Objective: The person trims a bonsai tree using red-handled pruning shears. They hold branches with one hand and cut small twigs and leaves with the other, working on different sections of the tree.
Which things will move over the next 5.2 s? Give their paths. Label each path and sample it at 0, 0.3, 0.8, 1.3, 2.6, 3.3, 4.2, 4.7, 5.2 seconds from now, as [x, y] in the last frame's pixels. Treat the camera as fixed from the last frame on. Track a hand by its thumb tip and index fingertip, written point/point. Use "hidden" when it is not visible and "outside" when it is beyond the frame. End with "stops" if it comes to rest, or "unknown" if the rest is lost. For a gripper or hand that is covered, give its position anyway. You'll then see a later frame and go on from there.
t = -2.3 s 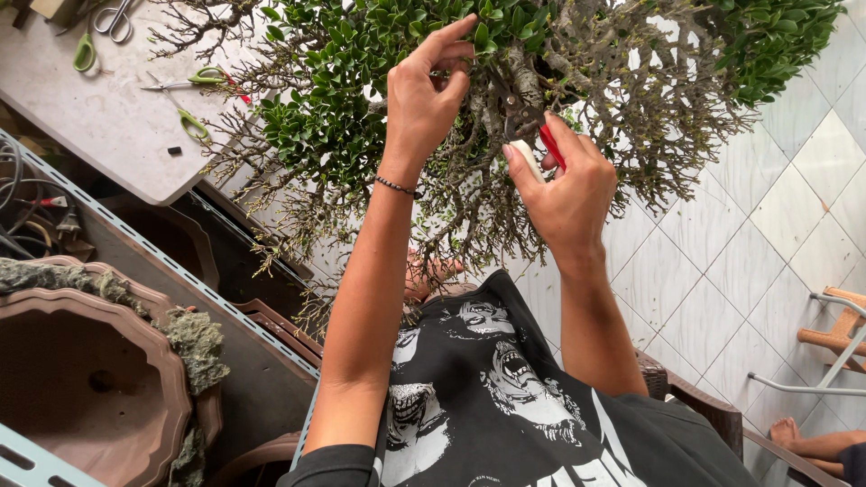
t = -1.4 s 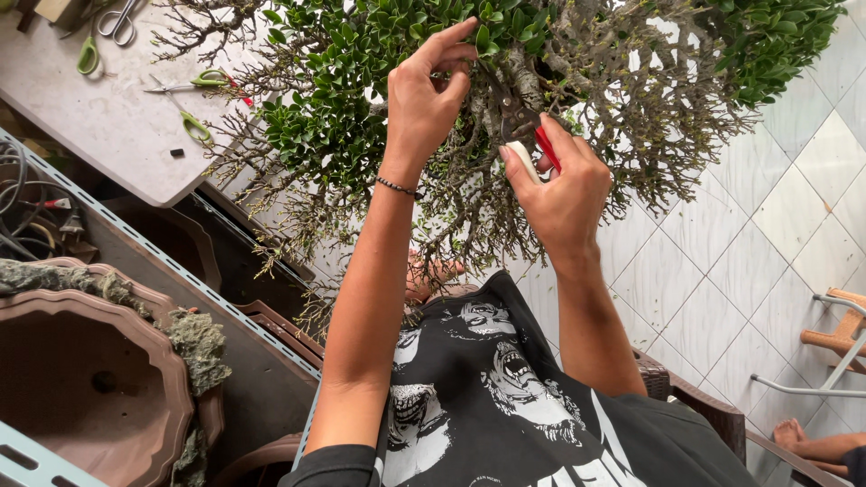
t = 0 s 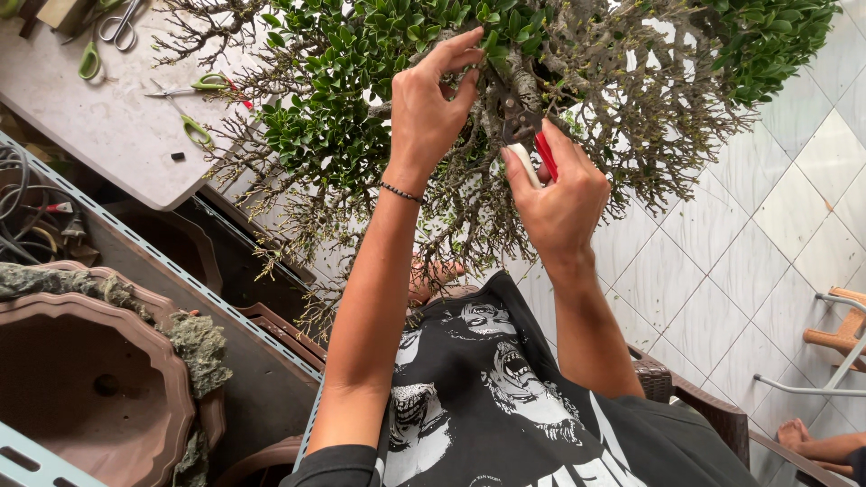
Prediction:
red and white handled pruning shears: [521, 133] [524, 132] [524, 132] [556, 150] [594, 256] [589, 245] [406, 280] [282, 292] [257, 302]
left hand: [476, 75]/[477, 29] [469, 75]/[478, 25] [468, 76]/[476, 25] [444, 61]/[457, 39] [481, 109]/[452, 85] [461, 92]/[469, 82] [399, 245]/[433, 242] [233, 260]/[276, 242] [218, 269]/[260, 249]
right hand: [506, 150]/[548, 120] [507, 151]/[548, 120] [510, 151]/[544, 122] [544, 166]/[557, 145] [583, 262]/[592, 243] [570, 250]/[584, 230] [494, 338]/[485, 345] [485, 342]/[472, 278] [461, 347]/[457, 302]

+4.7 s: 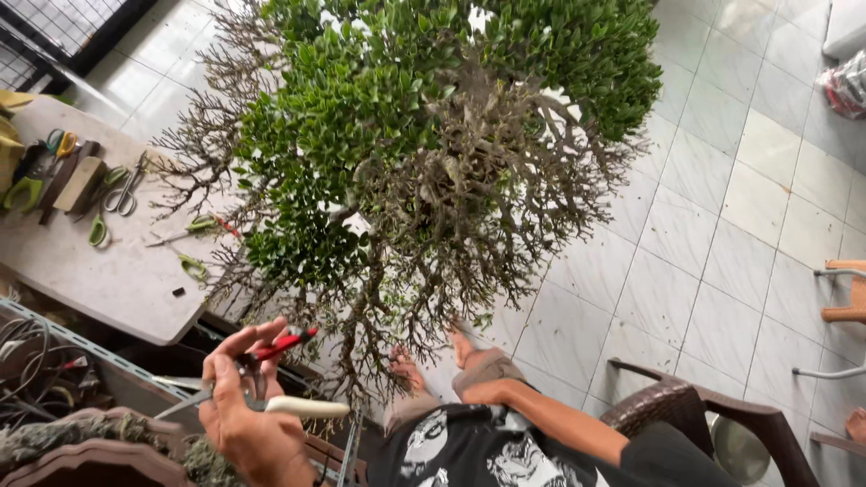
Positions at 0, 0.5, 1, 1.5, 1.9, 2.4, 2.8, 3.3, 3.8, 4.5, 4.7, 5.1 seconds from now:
red and white handled pruning shears: [257, 379] [238, 391] [248, 392] [271, 384] [317, 365] [407, 317] [442, 231] [457, 211] [442, 189] [432, 177] stops
left hand: [214, 361]/[248, 339] [203, 371]/[235, 348] [216, 371]/[246, 350] [244, 361]/[276, 341] [297, 338]/[324, 317] [379, 295]/[407, 274] [411, 207]/[427, 196] [393, 189]/[387, 157] [396, 194]/[389, 170] [395, 196]/[397, 172] stops
right hand: [473, 396]/[450, 339] [458, 408]/[446, 365] [461, 409]/[457, 410] [462, 413]/[459, 415] [461, 406]/[456, 403] [486, 364]/[454, 278] [465, 270]/[457, 227] [470, 231]/[474, 208] [454, 221]/[466, 175] [443, 205]/[449, 161] [440, 206]/[445, 160] [434, 199]/[442, 162]

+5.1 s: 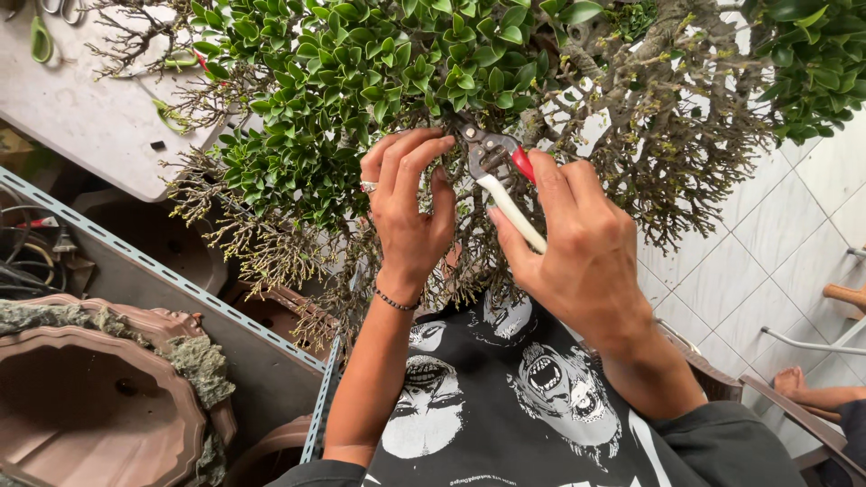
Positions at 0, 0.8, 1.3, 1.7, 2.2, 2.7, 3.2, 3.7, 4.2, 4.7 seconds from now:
right hand: [496, 207]/[529, 153] [497, 211]/[539, 180] [506, 217]/[538, 172] [531, 184]/[520, 173] [518, 217]/[532, 170] [507, 225]/[542, 178] [503, 222]/[536, 173] [507, 223]/[539, 176] stops

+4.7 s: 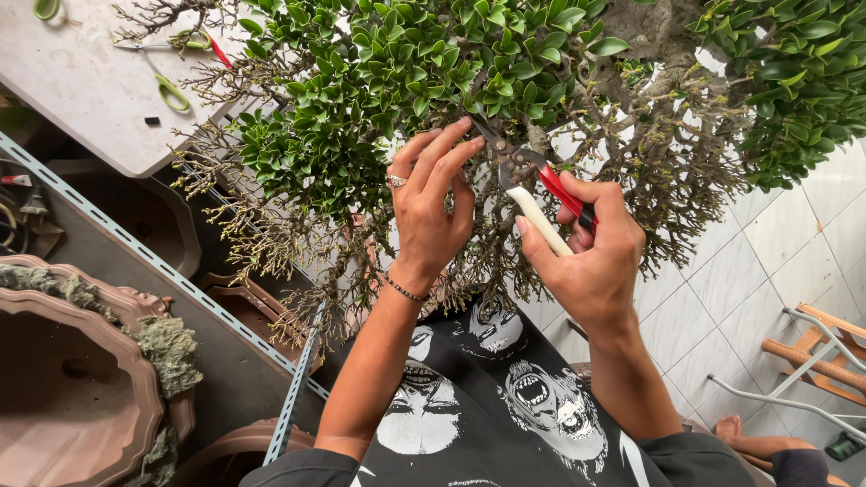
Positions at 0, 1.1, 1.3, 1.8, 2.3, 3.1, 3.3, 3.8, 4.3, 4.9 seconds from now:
red and white handled pruning shears: [525, 173] [534, 172] [534, 169] [546, 151] [520, 130] [499, 123] [491, 125] [508, 140] [560, 152] [650, 287]
left hand: [456, 171]/[477, 141] [454, 173]/[479, 147] [456, 173]/[480, 148] [457, 188]/[475, 153] [463, 182]/[479, 146] [462, 183]/[479, 144] [462, 182]/[479, 143] [464, 177]/[478, 142] [451, 161]/[456, 117] [441, 106]/[452, 93]
right hand: [522, 222]/[562, 181] [541, 196]/[561, 175] [542, 192]/[560, 174] [556, 201]/[576, 146] [542, 143]/[534, 127] [533, 124]/[513, 123] [524, 133]/[500, 131] [531, 170]/[539, 137] [562, 207]/[600, 158] [616, 330]/[637, 265]

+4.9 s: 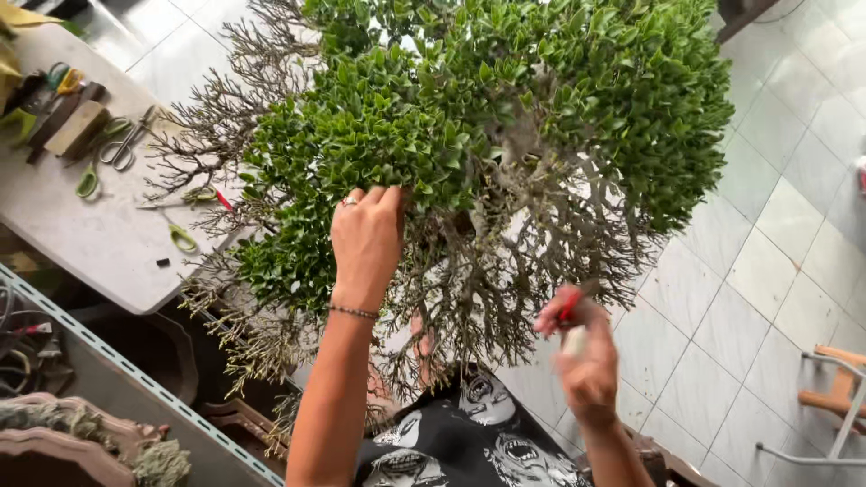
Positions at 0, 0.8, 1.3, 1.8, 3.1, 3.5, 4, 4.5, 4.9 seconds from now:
red and white handled pruning shears: [574, 313] [537, 383] [537, 387] [533, 387] [533, 380] [546, 349] [472, 245] [446, 212] [444, 206]
left hand: [390, 202]/[398, 192] [400, 193]/[397, 196] [401, 195]/[397, 193] [404, 196]/[395, 189] [394, 193]/[390, 195] [322, 192]/[331, 195] [395, 188]/[392, 173] [380, 175]/[376, 169] [380, 173]/[376, 165]
right hand: [556, 353]/[562, 297] [529, 418]/[510, 388] [512, 400]/[525, 406] [509, 402]/[524, 409] [510, 394]/[524, 400] [539, 369]/[521, 331] [466, 266]/[488, 228] [442, 231]/[458, 193] [442, 225]/[458, 192]

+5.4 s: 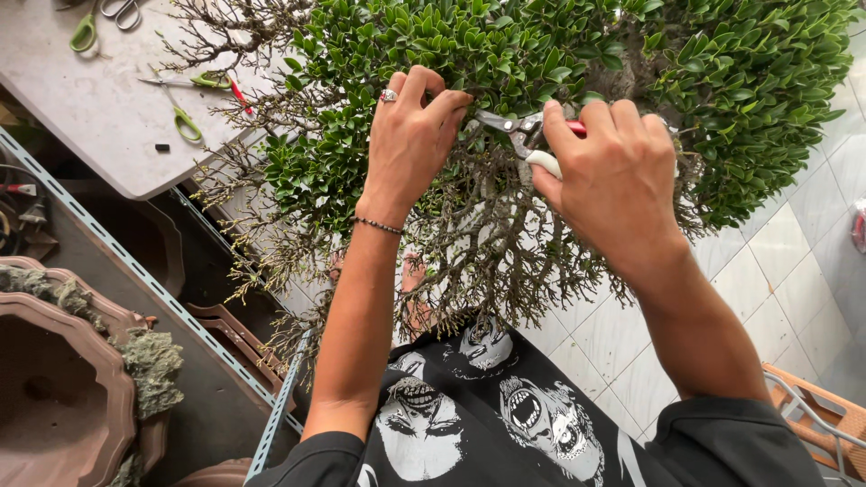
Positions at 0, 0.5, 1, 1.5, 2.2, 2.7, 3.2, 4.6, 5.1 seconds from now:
red and white handled pruning shears: [537, 135] [546, 137] [516, 167] [525, 167] [517, 160] [520, 165] [517, 158] [518, 156] [530, 165]
left hand: [465, 108]/[460, 97] [465, 124]/[454, 105] [465, 127]/[446, 117] [459, 123]/[450, 115] [470, 105]/[464, 97] [468, 105]/[461, 96] stops
right hand: [534, 165]/[553, 109] [532, 161]/[558, 134] [509, 173]/[530, 185] [518, 175]/[548, 174] [503, 178]/[542, 154] [506, 179]/[544, 180] [502, 172]/[541, 174] [513, 163]/[516, 195] [528, 174]/[528, 197]

